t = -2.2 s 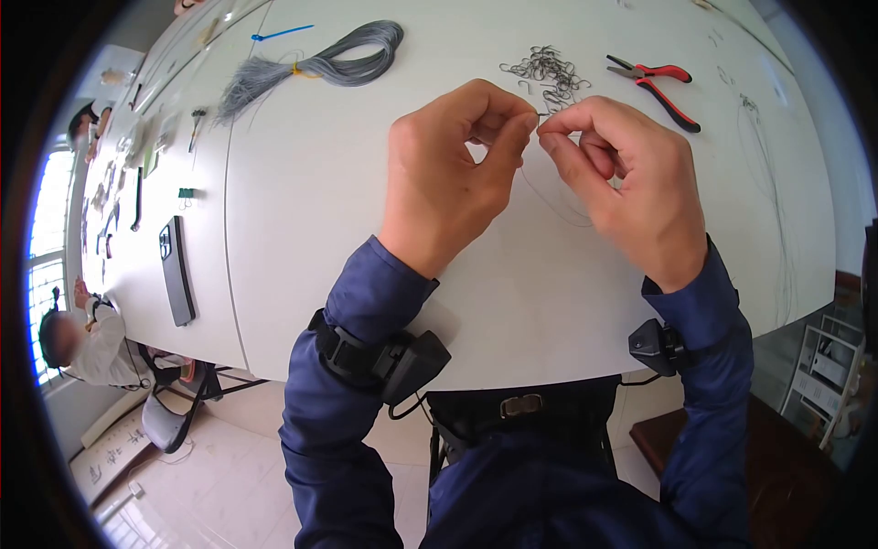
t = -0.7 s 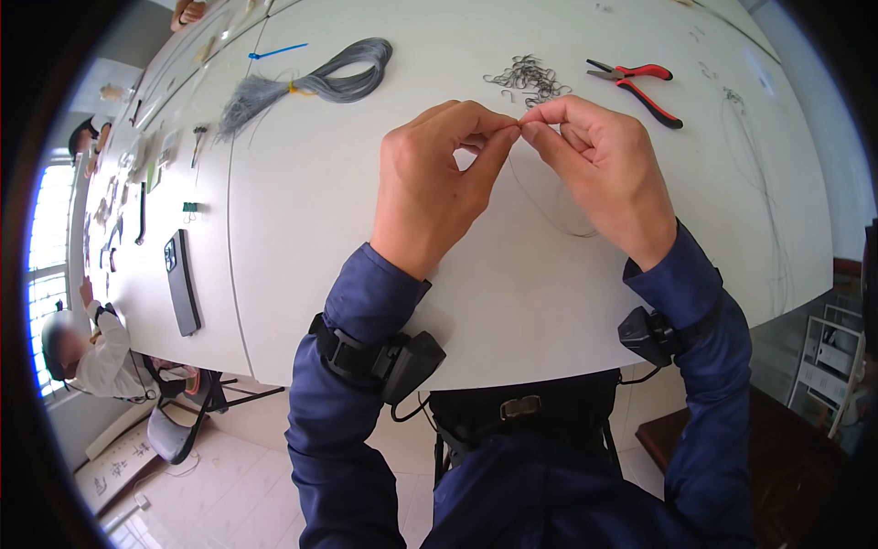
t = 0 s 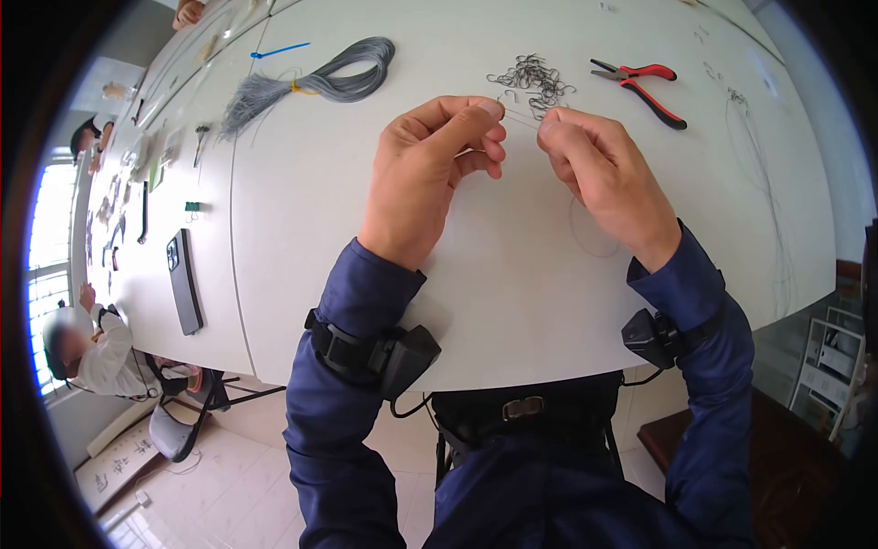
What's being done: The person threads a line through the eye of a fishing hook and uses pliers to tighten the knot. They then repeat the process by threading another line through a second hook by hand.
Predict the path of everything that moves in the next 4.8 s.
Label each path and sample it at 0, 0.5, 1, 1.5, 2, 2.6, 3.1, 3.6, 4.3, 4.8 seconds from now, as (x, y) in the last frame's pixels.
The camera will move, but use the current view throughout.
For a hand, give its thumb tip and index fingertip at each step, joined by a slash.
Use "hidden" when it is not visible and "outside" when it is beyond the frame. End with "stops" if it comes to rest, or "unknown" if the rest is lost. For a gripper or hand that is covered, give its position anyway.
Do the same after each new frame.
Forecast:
red and black pliers: (631, 78) (631, 78) (631, 78) (631, 78) (631, 78) (630, 79) (641, 72) (562, 145) (555, 146) (652, 100)
thin strand of fishing line: (582, 244) (521, 124) (584, 240) (581, 249) (581, 247) (579, 174) (576, 177) (540, 177) (537, 176) (567, 73)
small metal fishing hook: (502, 110) (505, 110) (514, 117) (517, 123) (517, 124) (514, 123) (515, 122) (505, 111) stops
left hand: (489, 112)/(501, 117) (486, 108)/(504, 118) (491, 110)/(512, 122) (491, 114)/(514, 129) (499, 117)/(517, 132) (512, 113)/(515, 129) (512, 116)/(514, 134) (503, 115)/(507, 127) (501, 113)/(506, 126) (496, 115)/(505, 133)
right hand: (547, 129)/(561, 168) (539, 139)/(552, 139) (530, 137)/(530, 133) (531, 128)/(535, 135) (530, 133)/(536, 142) (651, 109)/(651, 68) (642, 86)/(650, 71) (573, 154)/(578, 157) (556, 160)/(569, 162) (659, 108)/(648, 124)

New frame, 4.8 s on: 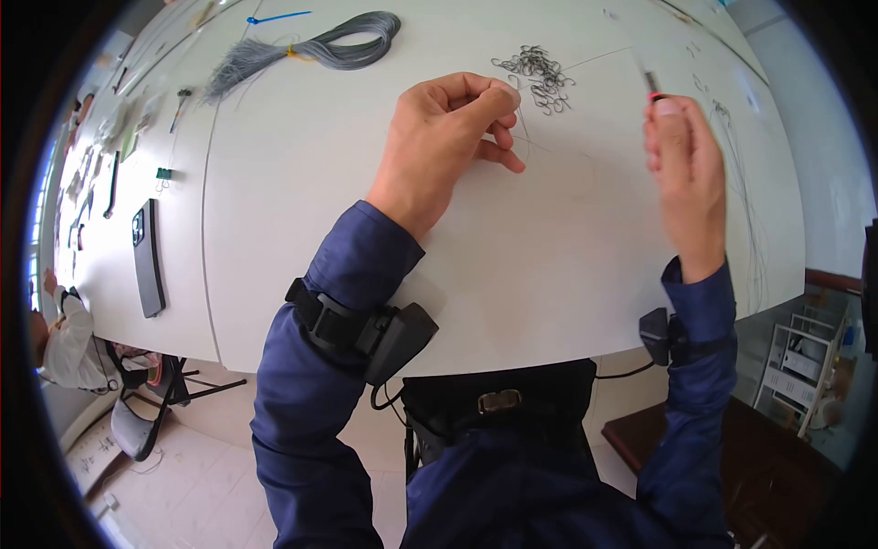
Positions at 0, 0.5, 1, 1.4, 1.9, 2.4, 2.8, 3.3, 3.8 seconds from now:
red and black pliers: (657, 97) (804, 154) (830, 215) (820, 225) (583, 82) (573, 87) (584, 81) (582, 84) (556, 106)
thin strand of fishing line: (583, 62) (655, 82) (658, 102) (647, 164) (709, 178) (693, 168) (696, 168) (697, 165) (689, 162)
small metal fishing hook: (519, 93) (520, 100) (520, 98) (520, 91) (546, 110) (542, 109) (537, 97) (521, 83) (514, 77)
left hand: (513, 90)/(517, 110) (512, 96)/(517, 112) (510, 96)/(520, 111) (507, 87)/(516, 103) (541, 106)/(542, 125) (530, 102)/(544, 124) (523, 95)/(536, 109) (512, 79)/(521, 97) (510, 72)/(507, 88)
right hand: (663, 105)/(648, 119) (807, 152)/(791, 154) (832, 208)/(822, 211) (824, 218)/(813, 215) (568, 103)/(577, 130) (560, 108)/(556, 134) (565, 105)/(561, 123) (568, 100)/(554, 129) (554, 116)/(536, 161)

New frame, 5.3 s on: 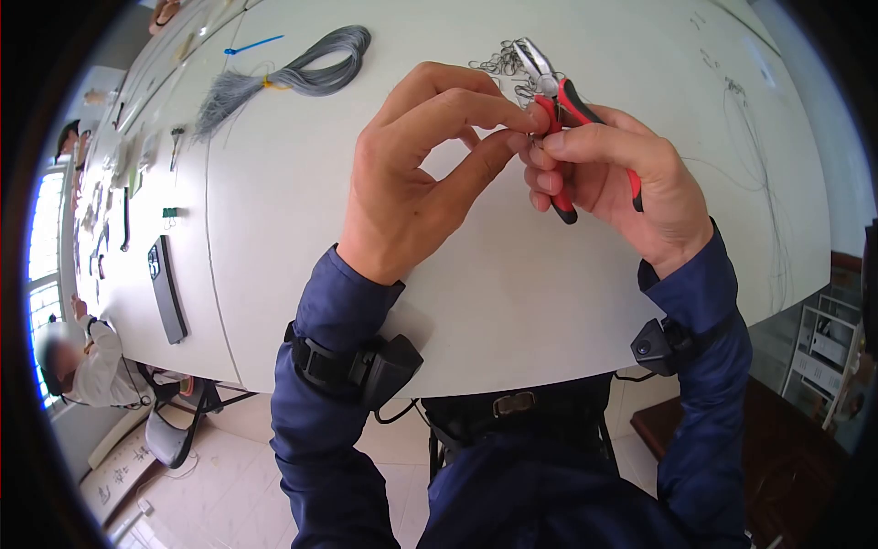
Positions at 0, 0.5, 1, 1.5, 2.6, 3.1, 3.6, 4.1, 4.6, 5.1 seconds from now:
red and black pliers: (554, 93) (569, 76) (573, 80) (573, 83) (572, 93) (572, 91) (575, 94) (574, 95) (576, 90) (544, 114)
thin strand of fishing line: (707, 162) (696, 144) (692, 151) (693, 156) (694, 156) (693, 155) (695, 149) (695, 148) (699, 148) (684, 147)
small metal fishing hook: (532, 139) (521, 131) (523, 128) (520, 131) (518, 134) (517, 133) (515, 134) (514, 135) (519, 132) (471, 98)
left hand: (504, 136)/(517, 106) (501, 135)/(500, 126) (505, 134)/(505, 122) (498, 133)/(498, 127) (498, 129)/(512, 137) (498, 134)/(506, 138) (492, 133)/(504, 140) (498, 135)/(505, 142) (503, 133)/(506, 134) (463, 94)/(463, 106)
right hand: (567, 125)/(536, 132) (541, 128)/(541, 115) (537, 134)/(537, 117) (532, 138)/(540, 120) (527, 138)/(546, 120) (529, 138)/(549, 123) (526, 139)/(554, 125) (526, 141)/(550, 127) (530, 136)/(545, 125) (528, 133)/(538, 158)

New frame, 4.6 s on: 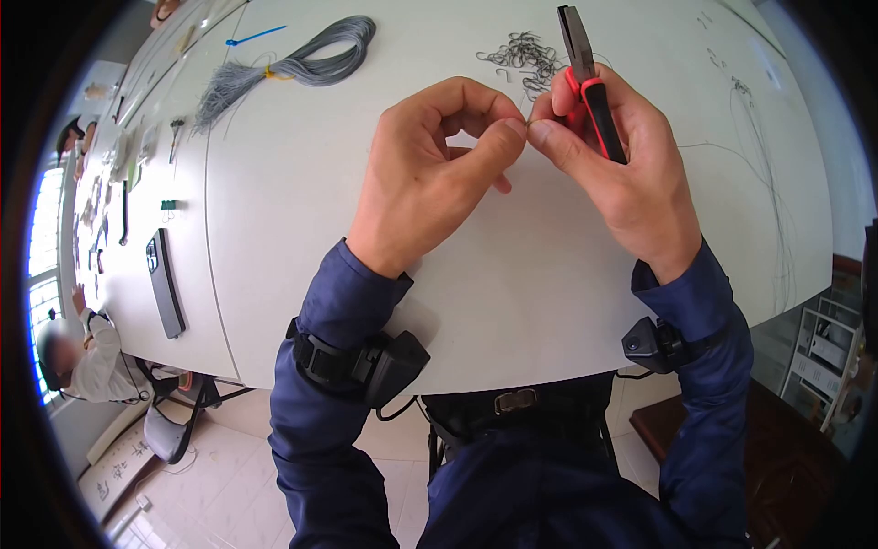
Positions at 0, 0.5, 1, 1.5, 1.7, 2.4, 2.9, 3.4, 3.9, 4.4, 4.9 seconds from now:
red and black pliers: (587, 82) (554, 105) (533, 127) (533, 129) (534, 129) (538, 125) (537, 127) (578, 81) (576, 86) (570, 90) (569, 91)
thin strand of fishing line: (711, 144) (696, 143) (671, 141) (665, 143) (665, 143) (668, 142) (669, 143) (699, 143) (702, 144) (696, 143) (694, 143)
small metal fishing hook: (528, 124) (480, 88) (483, 82) (484, 80) (485, 80) (490, 80) (490, 81) (509, 90) (538, 114) stops
left hand: (513, 124)/(515, 125) (472, 83)/(471, 96) (473, 76)/(470, 91) (477, 80)/(477, 94) (479, 81)/(479, 94) (474, 85)/(489, 100) (474, 85)/(494, 104) (497, 94)/(512, 123) (515, 112)/(529, 133) (520, 120)/(530, 138) (518, 124)/(529, 137)
right hand: (540, 127)/(555, 116) (538, 124)/(548, 150) (520, 152)/(540, 167) (522, 154)/(541, 170) (522, 155)/(541, 170) (526, 151)/(549, 175) (529, 151)/(553, 179) (550, 117)/(548, 125) stops

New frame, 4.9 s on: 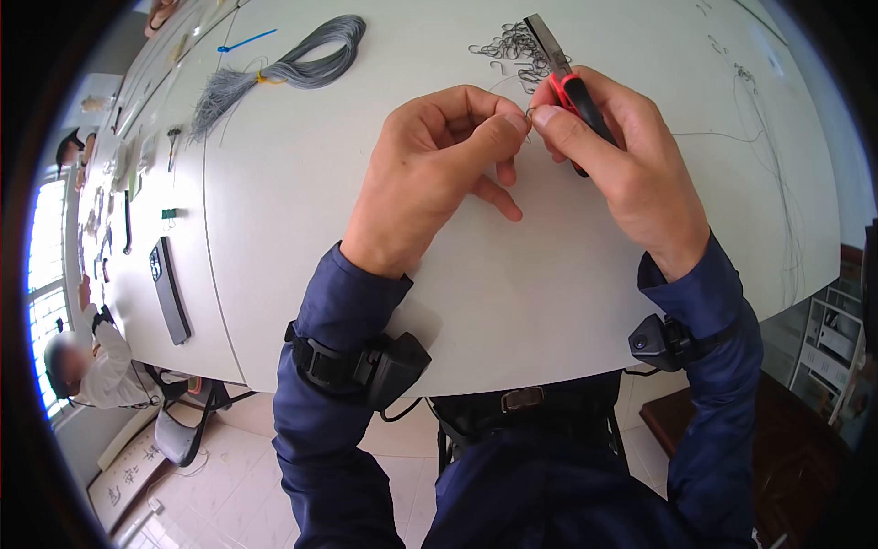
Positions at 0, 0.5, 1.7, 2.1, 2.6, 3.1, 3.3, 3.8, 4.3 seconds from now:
red and black pliers: (565, 81) (567, 80) (532, 116) (534, 132) (576, 68) (571, 77) stops
thin strand of fishing line: (700, 133) (700, 132) (678, 131) (682, 132) (712, 132) (711, 134) (712, 134) (706, 135) (705, 135)
small metal fishing hook: (530, 113) (531, 113) (455, 57) (457, 60) (508, 83) (533, 112) stops
left hand: (513, 118)/(525, 131) (523, 114)/(530, 134) (440, 65)/(466, 83) (440, 65)/(465, 87) (487, 80)/(502, 115) (523, 108)/(530, 133) (509, 102)/(525, 126) (525, 125)/(525, 134) (516, 121)/(525, 131)
right hand: (544, 113)/(543, 120) (545, 113)/(545, 123) (515, 143)/(551, 148) (515, 155)/(548, 159) (548, 103)/(553, 113) (550, 110)/(552, 123) (553, 105)/(557, 119) (546, 109)/(549, 125) (545, 106)/(552, 127)

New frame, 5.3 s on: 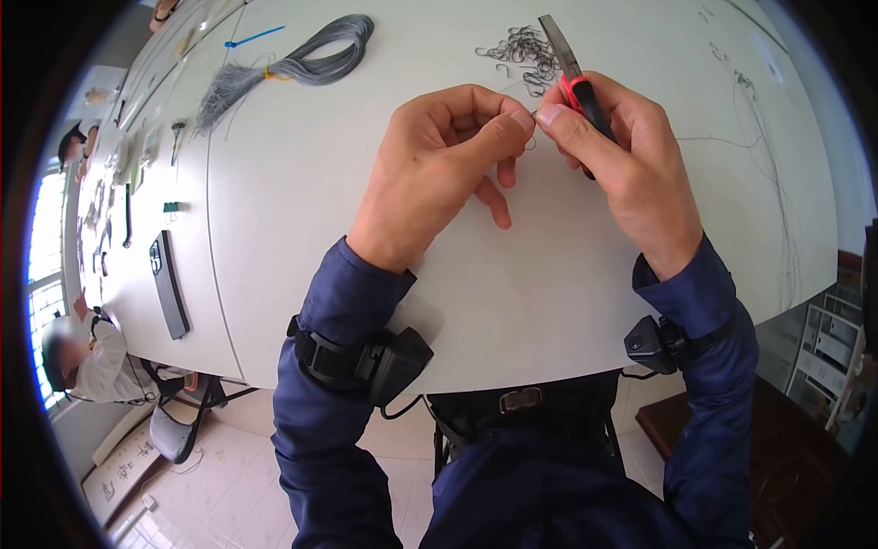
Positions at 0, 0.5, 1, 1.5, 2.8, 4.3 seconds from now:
red and black pliers: (576, 82) (568, 83) (533, 113) (535, 117) (553, 87) (571, 88)
thin strand of fishing line: (702, 137) (699, 137) (680, 135) (680, 137) (689, 138) (703, 137)
small metal fishing hook: (534, 114) (521, 97) (487, 70) (488, 70) (501, 80) (539, 118)
left hand: (524, 119)/(530, 129) (509, 104)/(514, 120) (482, 83)/(489, 103) (478, 83)/(489, 99) (480, 87)/(499, 101) (527, 128)/(522, 112)
right hand: (547, 110)/(551, 128) (546, 97)/(550, 127) (527, 126)/(535, 155) (527, 131)/(536, 162) (529, 119)/(531, 126) (551, 121)/(542, 135)

